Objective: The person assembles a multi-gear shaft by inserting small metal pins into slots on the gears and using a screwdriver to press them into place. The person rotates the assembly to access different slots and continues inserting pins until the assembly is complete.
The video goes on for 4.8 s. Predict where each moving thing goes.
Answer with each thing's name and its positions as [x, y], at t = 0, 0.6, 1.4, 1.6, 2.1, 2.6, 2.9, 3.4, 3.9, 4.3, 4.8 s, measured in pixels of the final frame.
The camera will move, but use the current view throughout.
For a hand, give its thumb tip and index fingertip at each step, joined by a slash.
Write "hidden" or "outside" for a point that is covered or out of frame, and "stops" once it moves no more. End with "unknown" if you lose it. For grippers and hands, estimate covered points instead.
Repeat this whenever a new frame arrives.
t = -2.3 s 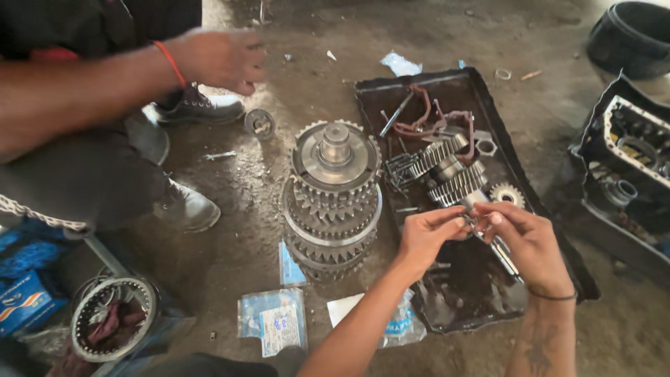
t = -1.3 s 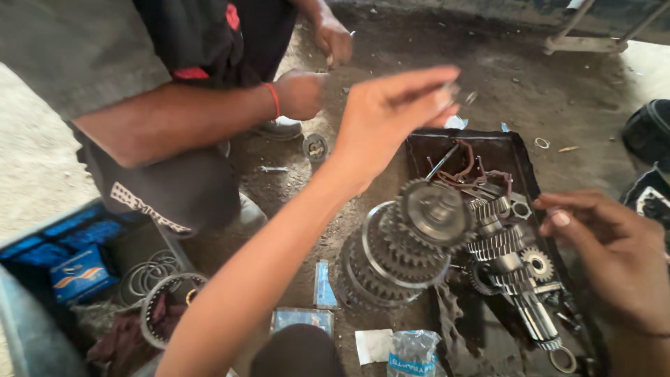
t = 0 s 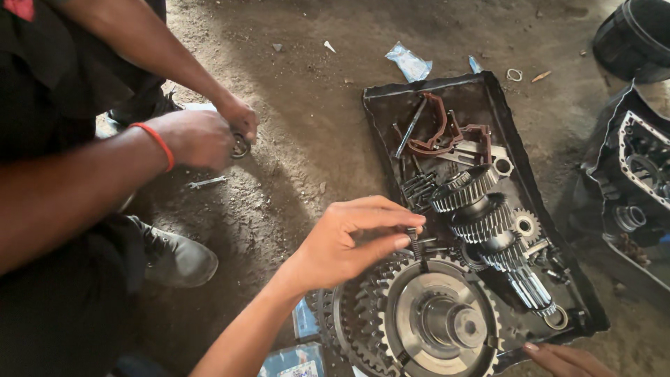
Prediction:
small metal pin with spring: [415, 240] [417, 247] [417, 262] [419, 264] [418, 259] [419, 263] [419, 261] [428, 271] hidden hidden hidden
left hand: [403, 242]/[422, 220] [406, 250]/[423, 229] [402, 261]/[430, 249] [403, 261]/[431, 252] [402, 257]/[414, 248] [400, 258]/[415, 252] [398, 258]/[415, 251] [404, 283]/[421, 263] [398, 289]/[417, 270] [401, 208]/[410, 197] [396, 192]/[397, 190]
right hand: [542, 376]/[532, 347] [544, 369]/[532, 345] [549, 371]/[534, 347] [548, 372]/[536, 350] [549, 376]/[534, 351] [546, 373]/[534, 352] [546, 372]/[533, 348] outside/[528, 346] outside/[492, 344] outside/[343, 372] outside

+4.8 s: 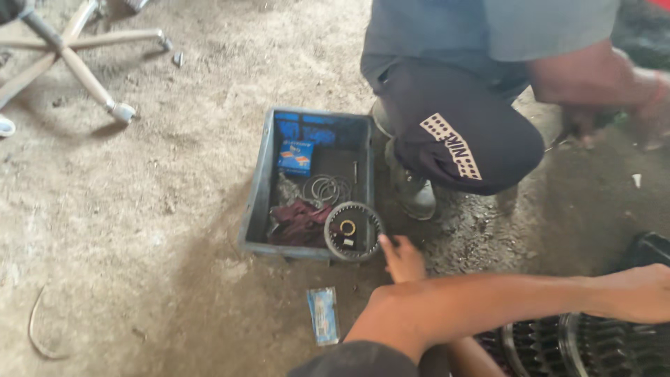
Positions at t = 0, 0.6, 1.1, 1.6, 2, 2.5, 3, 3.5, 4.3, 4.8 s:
steel sleeve ring with internal teeth: [353, 231] [415, 274] outside outside outside outside outside outside outside outside
right hand: [381, 239]/[393, 240] [434, 286]/[437, 281] outside outside outside outside outside outside outside outside

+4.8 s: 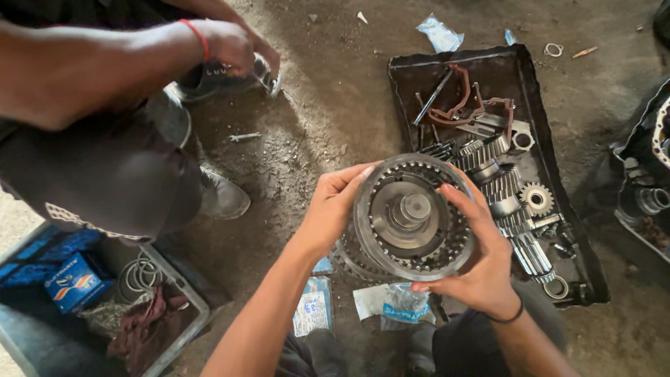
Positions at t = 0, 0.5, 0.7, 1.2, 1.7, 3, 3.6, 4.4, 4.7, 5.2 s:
left hand: [369, 174]/[387, 168] [369, 172]/[387, 165] [368, 172]/[388, 165] [366, 172]/[387, 166] [365, 172]/[387, 167] [368, 174]/[388, 168] [366, 175]/[389, 169] [364, 172]/[390, 167] [364, 167]/[394, 156] [374, 182]/[391, 159]
right hand: [409, 289]/[445, 186] [411, 288]/[461, 171] [410, 283]/[466, 169] [407, 281]/[468, 172] [404, 281]/[468, 176] [406, 278]/[468, 178] [406, 280]/[469, 178] [408, 281]/[468, 178] [408, 279]/[469, 177] [410, 285]/[484, 169]

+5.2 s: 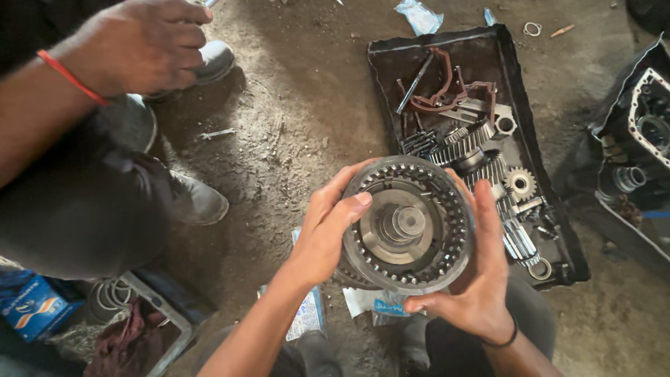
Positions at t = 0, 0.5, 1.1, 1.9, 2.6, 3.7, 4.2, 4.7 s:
steel sleeve ring with internal teeth: [408, 225] [401, 218] [396, 220] [396, 219] [395, 220] [399, 223] stops
left hand: [366, 197]/[382, 167] [349, 190]/[370, 157] [337, 186]/[355, 149] [338, 188]/[359, 152] [348, 193]/[366, 155] [355, 192]/[374, 161] stops
right hand: [410, 313]/[487, 181] [489, 254]/[456, 224] [484, 250]/[454, 228] [457, 257]/[446, 238] [470, 232]/[437, 221] [474, 240]/[449, 224] [475, 243]/[449, 228] [478, 245]/[453, 229]

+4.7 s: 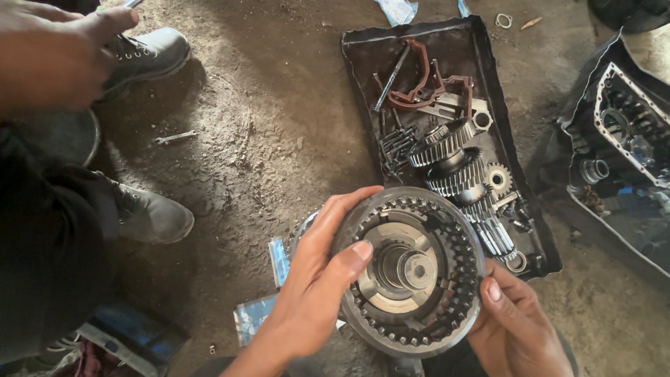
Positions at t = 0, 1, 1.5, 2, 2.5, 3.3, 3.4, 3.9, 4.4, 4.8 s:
left hand: [366, 250]/[379, 199] [363, 252]/[378, 198] [361, 251]/[377, 195] [357, 248]/[377, 193] [351, 249]/[375, 194] stops
right hand: [491, 282]/[458, 259] [492, 284]/[459, 258] [494, 287]/[461, 261] [497, 293]/[463, 257] [466, 296]/[458, 260] [454, 292]/[456, 265] stops

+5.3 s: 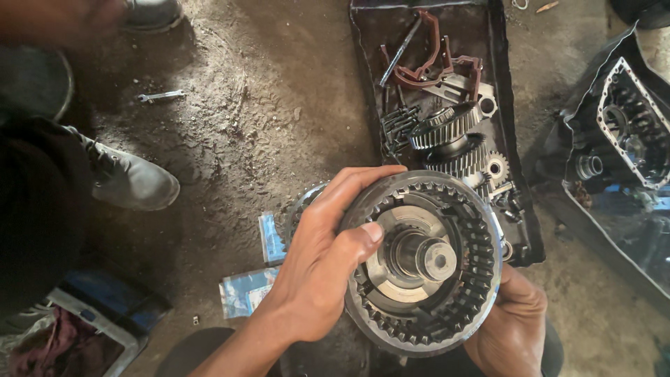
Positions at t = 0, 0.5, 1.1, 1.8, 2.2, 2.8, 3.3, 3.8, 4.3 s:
steel sleeve ring with internal teeth: [421, 263] [418, 264] [421, 262] [424, 262] [422, 262] [421, 262] [429, 259] [401, 257] [418, 255]
left hand: [373, 234]/[396, 176] [370, 234]/[397, 177] [375, 229]/[397, 179] [376, 232]/[400, 173] [373, 233]/[398, 175] [389, 222]/[401, 177] [403, 229]/[401, 174] [365, 295]/[379, 248] [361, 301]/[348, 271]
right hand: [461, 287]/[465, 264] [458, 289]/[465, 264] [461, 287]/[467, 261] [466, 291]/[468, 268] [490, 288]/[471, 254] [502, 277]/[470, 253] [504, 274]/[473, 252] [476, 275]/[453, 251] [481, 272]/[458, 244]

